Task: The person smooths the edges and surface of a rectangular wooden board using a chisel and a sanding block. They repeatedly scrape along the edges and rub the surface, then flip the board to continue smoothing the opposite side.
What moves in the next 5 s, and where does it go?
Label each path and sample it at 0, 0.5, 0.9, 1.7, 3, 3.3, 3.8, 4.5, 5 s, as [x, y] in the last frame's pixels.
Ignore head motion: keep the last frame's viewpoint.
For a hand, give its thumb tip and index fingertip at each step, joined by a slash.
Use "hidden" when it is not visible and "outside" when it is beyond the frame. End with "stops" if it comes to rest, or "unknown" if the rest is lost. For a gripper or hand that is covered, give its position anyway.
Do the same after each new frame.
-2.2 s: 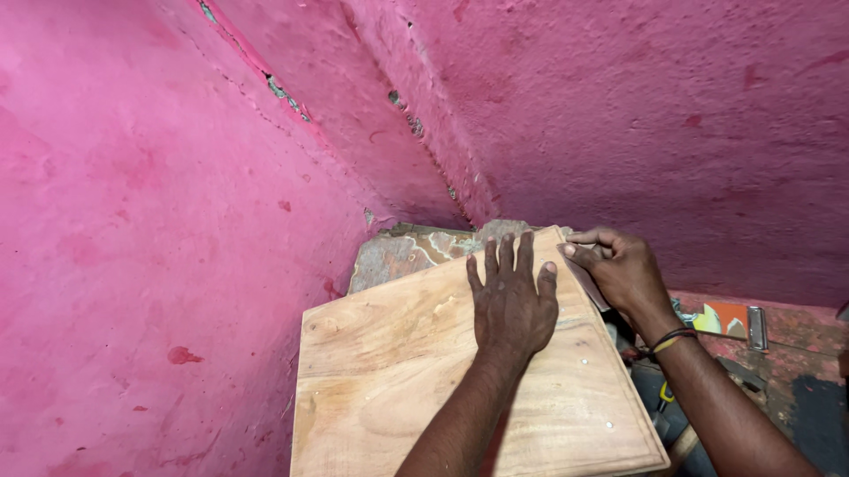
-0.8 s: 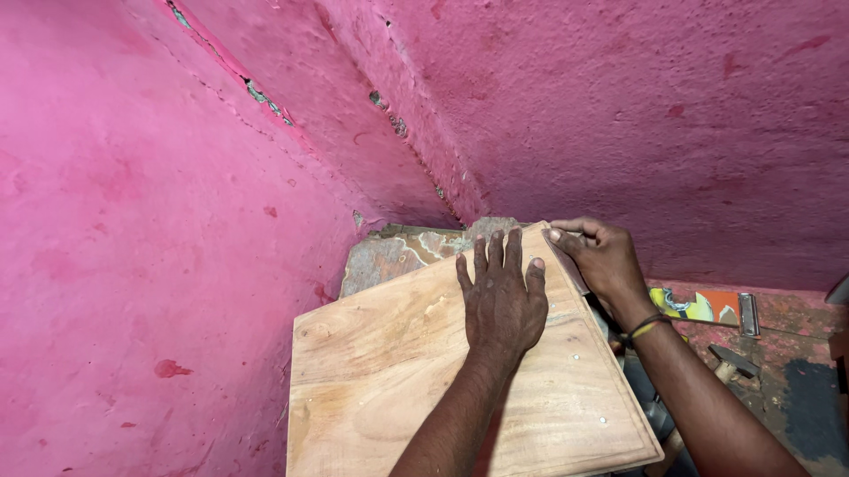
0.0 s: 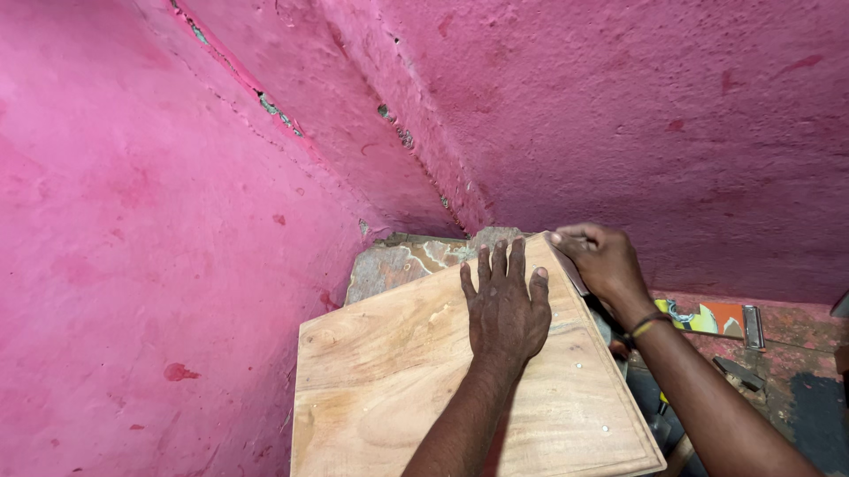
small brown sandpaper block: [569, 268] [563, 262] [567, 267] [552, 242] [563, 261] [546, 230] [549, 243] [544, 229] [547, 240]
left hand: [541, 270]/[513, 241] [541, 270]/[514, 240] [539, 269]/[512, 238] [537, 266]/[510, 238] [530, 250]/[507, 237] [532, 251]/[514, 241] [527, 244]/[514, 240] stops
right hand: [557, 240]/[559, 239] [550, 231]/[552, 233] [551, 240]/[559, 243] [550, 229]/[566, 249] [563, 247]/[576, 270] [545, 216]/[563, 243] [550, 236]/[566, 256] [544, 218]/[562, 244] [550, 232]/[567, 257]

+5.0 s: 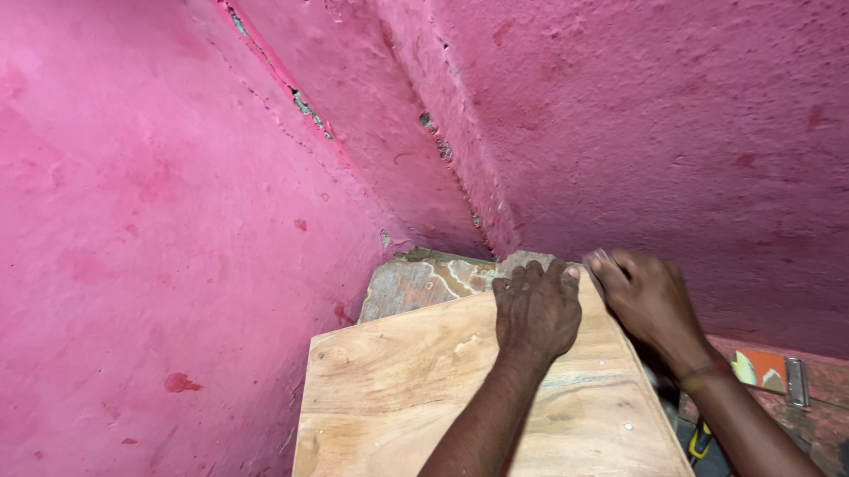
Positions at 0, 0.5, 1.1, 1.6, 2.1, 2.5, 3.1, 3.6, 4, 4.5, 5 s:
small brown sandpaper block: [596, 270] [608, 290] [594, 261] [589, 258] [590, 268] [590, 264] [609, 289] [610, 290] [611, 297] [615, 303] [614, 293]
right hand: [600, 262]/[616, 290] [606, 276]/[614, 285] [591, 251]/[609, 276] [589, 250]/[605, 276] [591, 262]/[602, 275] [591, 250]/[602, 266] [607, 282]/[614, 296] [608, 283]/[613, 298] [610, 289]/[620, 302] [611, 290]/[624, 306] [612, 284]/[620, 293]

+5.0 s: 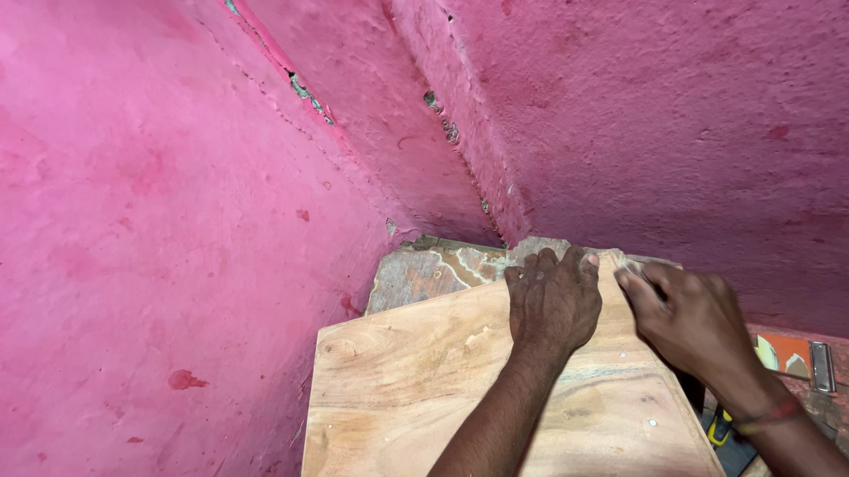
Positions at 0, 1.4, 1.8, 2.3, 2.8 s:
small brown sandpaper block: [627, 281] [627, 272] [642, 309] [636, 307] [632, 291]
right hand: [625, 272]/[633, 281] [627, 259]/[643, 284] [647, 294]/[676, 330] [629, 278]/[636, 303] [627, 267]/[625, 294]

